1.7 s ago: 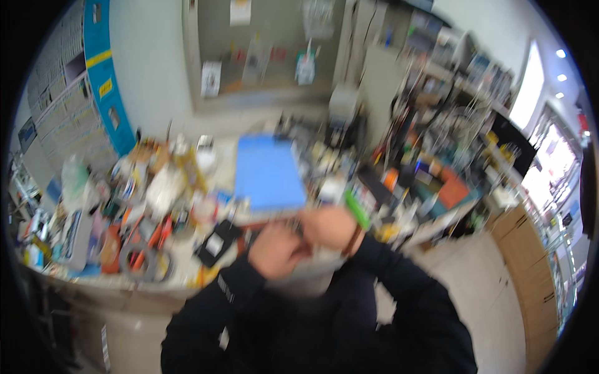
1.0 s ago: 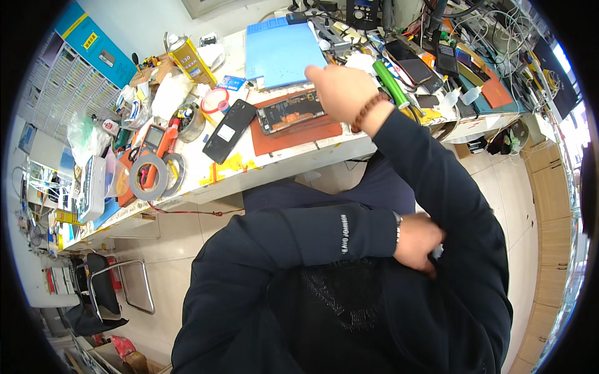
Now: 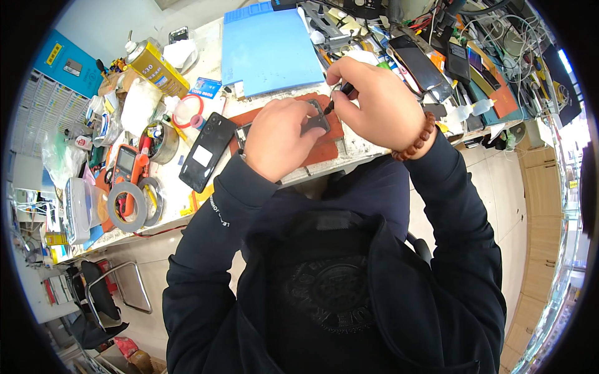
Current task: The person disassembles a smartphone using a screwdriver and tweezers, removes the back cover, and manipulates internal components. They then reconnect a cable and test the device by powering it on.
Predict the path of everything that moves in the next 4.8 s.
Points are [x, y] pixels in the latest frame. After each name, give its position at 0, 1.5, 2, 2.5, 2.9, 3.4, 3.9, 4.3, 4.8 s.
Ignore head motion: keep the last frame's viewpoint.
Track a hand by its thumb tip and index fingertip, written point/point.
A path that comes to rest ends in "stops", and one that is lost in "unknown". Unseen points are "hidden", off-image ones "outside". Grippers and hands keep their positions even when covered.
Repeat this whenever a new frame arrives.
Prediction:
opened smartphone with exposed internals: [309, 118] [280, 130] stops
black precision screwdriver with red cap: [339, 95] [286, 165] [333, 126] [373, 94] [399, 75] [440, 106] hidden hidden hidden
left hand: [316, 131]/[312, 116] [454, 294]/[470, 275] [449, 284]/[446, 272] [441, 360]/[445, 335] [458, 367]/[470, 354] [330, 302]/[349, 291] [90, 202]/[77, 155] [190, 140]/[185, 110] [50, 238]/[30, 191]
right hand: [337, 95]/[334, 80] [278, 154]/[280, 149] [560, 219]/[564, 207] [449, 97]/[453, 90] [399, 89]/[399, 74] [448, 92]/[447, 71] unknown

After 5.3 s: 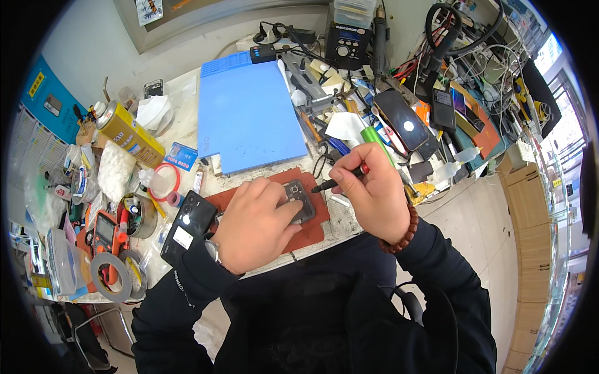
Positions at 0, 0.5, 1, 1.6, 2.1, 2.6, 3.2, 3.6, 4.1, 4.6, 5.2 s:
opened smartphone with exposed internals: [292, 201] [277, 213] [270, 225] [254, 216] hidden hidden hidden hidden [236, 218] [243, 221] [262, 219]
black precision screwdriver with red cap: [337, 180] [356, 194] [351, 196] [362, 190] [384, 171] hidden hidden hidden [358, 174] [340, 170] [325, 181]
left hand: [290, 229]/[296, 208] [263, 252]/[277, 229] [234, 264]/[241, 239] [274, 230]/[285, 225] [302, 228]/[299, 207] [297, 204]/[293, 179] [315, 216]/[308, 196] [301, 218]/[299, 199] [305, 231]/[298, 205] [298, 243]/[300, 217] [301, 234]/[295, 204]
right hand: [332, 173]/[344, 165] [358, 192]/[373, 182] [354, 192]/[371, 182] [362, 188]/[385, 170] [369, 174]/[378, 165] [349, 160]/[355, 151] [371, 165]/[377, 150] [357, 164]/[363, 148] [357, 176]/[367, 163] [334, 174]/[340, 155] [324, 184]/[332, 168]

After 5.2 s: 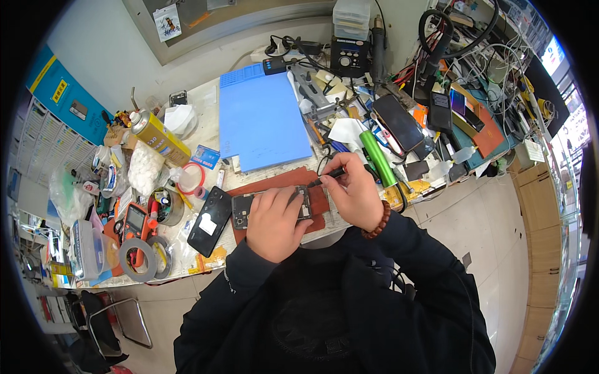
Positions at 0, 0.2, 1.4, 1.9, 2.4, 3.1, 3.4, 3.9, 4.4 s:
opened smartphone with exposed internals: [272, 208] [272, 206] [291, 212] [293, 214] [290, 209] [294, 210] [272, 208] [272, 208] [293, 208]
black precision screwdriver with red cap: [326, 178] [325, 176] hidden hidden hidden [304, 166] [320, 164] [319, 167] hidden
left hand: [306, 223]/[301, 196] [307, 222]/[303, 196] [289, 180]/[284, 171] [297, 186]/[299, 173] [297, 188]/[296, 186] [301, 185]/[296, 185] [267, 156]/[265, 155] [258, 152]/[258, 149] [293, 193]/[296, 184]
right hand: [325, 180]/[331, 167] [322, 179]/[328, 167] [274, 173]/[276, 161] [288, 185]/[285, 167] [298, 165]/[291, 157] [305, 169]/[300, 157] [317, 167]/[315, 155] [314, 166]/[313, 157] [302, 175]/[300, 165]

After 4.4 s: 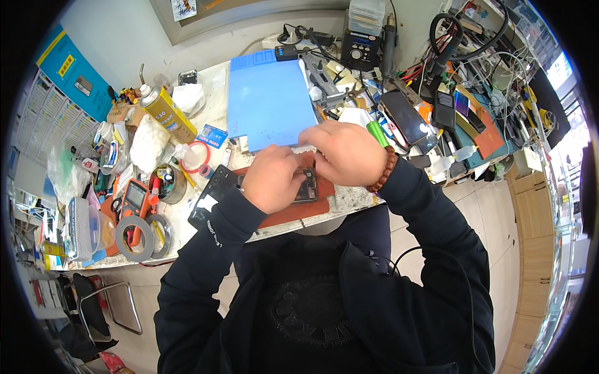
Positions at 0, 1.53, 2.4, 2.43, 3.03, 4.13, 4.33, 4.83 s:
opened smartphone with exposed internals: [301, 189] [294, 178] [280, 186] [280, 186] [279, 185] [281, 184] [299, 183] [280, 185]
black precision screwdriver with red cap: hidden [327, 150] [329, 162] [329, 162] hidden hidden [328, 156] [329, 165]
left hand: [300, 176]/[303, 167] [308, 184]/[310, 159] [266, 135]/[268, 132] [270, 139]/[273, 135] [302, 201]/[309, 186] [302, 202]/[308, 187] [304, 191]/[305, 178] [270, 133]/[271, 133]
right hand: [312, 156]/[311, 147] [321, 145]/[319, 136] [328, 160]/[327, 151] [327, 160]/[327, 151] [316, 159]/[310, 146] [319, 156]/[315, 147] [324, 153]/[320, 144] [329, 163]/[328, 153]

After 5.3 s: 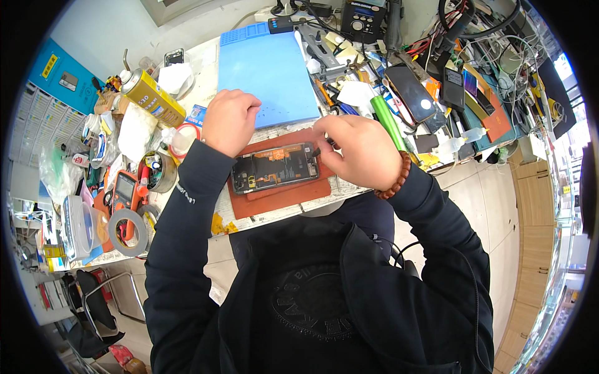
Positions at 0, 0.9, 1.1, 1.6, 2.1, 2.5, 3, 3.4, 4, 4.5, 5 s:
opened smartphone with exposed internals: [275, 168] [271, 166] [271, 166] [273, 167] [275, 170] [275, 170] [275, 170] [278, 179] [282, 192] [263, 169] [273, 169]
black precision screwdriver with red cap: [329, 142] [327, 143] [326, 144] [326, 146] [333, 149] [327, 154] hidden hidden hidden [324, 145] [341, 153]
left hand: [254, 107]/[256, 106] [317, 209]/[314, 174] [314, 205]/[314, 174] [304, 169]/[302, 160] [257, 108]/[257, 107] [254, 106]/[257, 101] [261, 117]/[265, 110] [298, 165]/[302, 152] [302, 165]/[304, 152] [309, 165]/[305, 162] [255, 112]/[260, 105]
right hand: [321, 141]/[319, 131] [326, 138]/[322, 127] [330, 141]/[320, 127] [326, 144]/[320, 131] [332, 150]/[330, 142] [326, 153]/[326, 144] [298, 152]/[296, 139] [301, 157]/[295, 140] [302, 158]/[298, 140] [324, 145]/[322, 132] [338, 151]/[343, 137]

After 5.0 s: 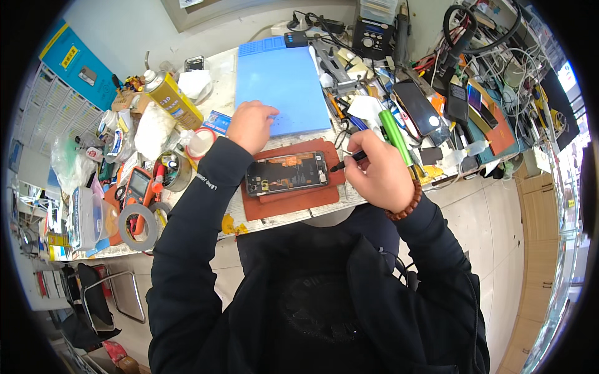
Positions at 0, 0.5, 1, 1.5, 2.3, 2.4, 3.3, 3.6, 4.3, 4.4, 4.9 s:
black precision screwdriver with red cap: [350, 161] [351, 169] [339, 170] [330, 181] [334, 173] [334, 172] [340, 171] [339, 170] [352, 170] [348, 172] [341, 175]
left hand: [270, 121]/[275, 115] [313, 198]/[322, 185] [314, 204]/[323, 187] [318, 206]/[322, 192] [319, 204]/[321, 193] [319, 203]/[320, 193] [320, 191]/[321, 182] [322, 184]/[321, 178] [277, 130]/[283, 125] [294, 160]/[300, 154] [311, 199]/[318, 186]
right hand: [347, 160]/[352, 147] [349, 170]/[355, 159] [335, 171]/[335, 159] [333, 173]/[328, 160] [336, 172]/[332, 159] [337, 170]/[330, 158] [340, 167]/[336, 159] [341, 167]/[338, 159] [351, 171]/[353, 164] [348, 172]/[349, 164] [341, 174]/[343, 167]

